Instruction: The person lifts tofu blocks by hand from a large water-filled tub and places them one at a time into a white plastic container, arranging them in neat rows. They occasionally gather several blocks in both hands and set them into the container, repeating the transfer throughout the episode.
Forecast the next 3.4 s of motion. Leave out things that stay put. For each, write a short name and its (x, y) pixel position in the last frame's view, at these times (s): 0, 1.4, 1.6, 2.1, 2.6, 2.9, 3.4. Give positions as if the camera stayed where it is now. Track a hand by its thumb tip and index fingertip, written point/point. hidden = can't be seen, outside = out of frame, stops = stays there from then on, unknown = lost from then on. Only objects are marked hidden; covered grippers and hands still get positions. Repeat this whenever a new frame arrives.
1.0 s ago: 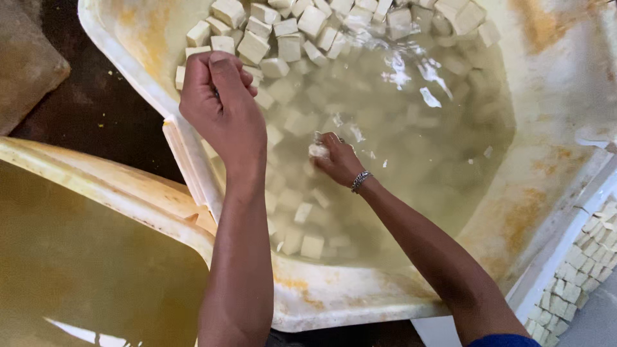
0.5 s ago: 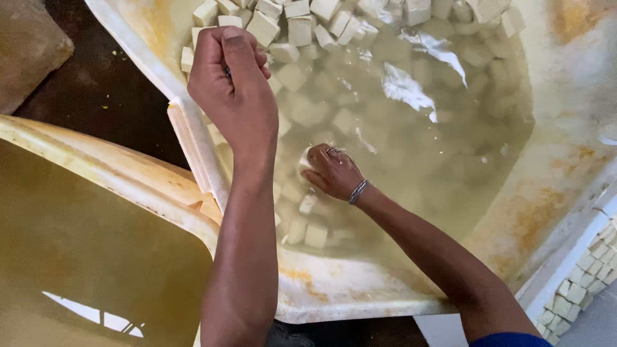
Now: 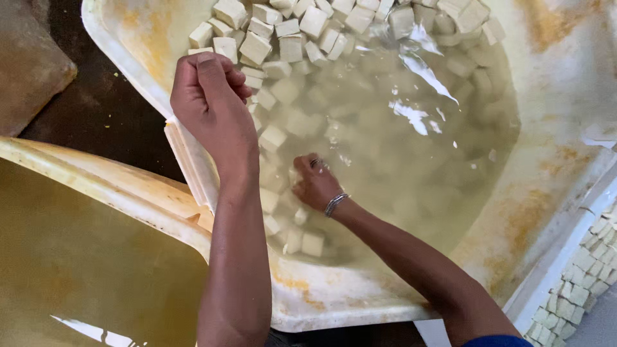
small stack of white tofu blocks: (297, 175) (416, 136) (498, 193) outside (574, 194) (526, 151) (504, 151)
left hand: (205, 57)/(228, 70) (359, 109)/(388, 103) (460, 169)/(484, 157) outside/(616, 264) (562, 337)/(547, 307) (526, 333)/(511, 307) (526, 337)/(515, 309)
right hand: (297, 183)/(298, 161) (396, 173)/(437, 121) (490, 228)/(528, 195) (584, 316)/outside (553, 200)/(580, 186) (518, 167)/(524, 148) (510, 165)/(497, 151)

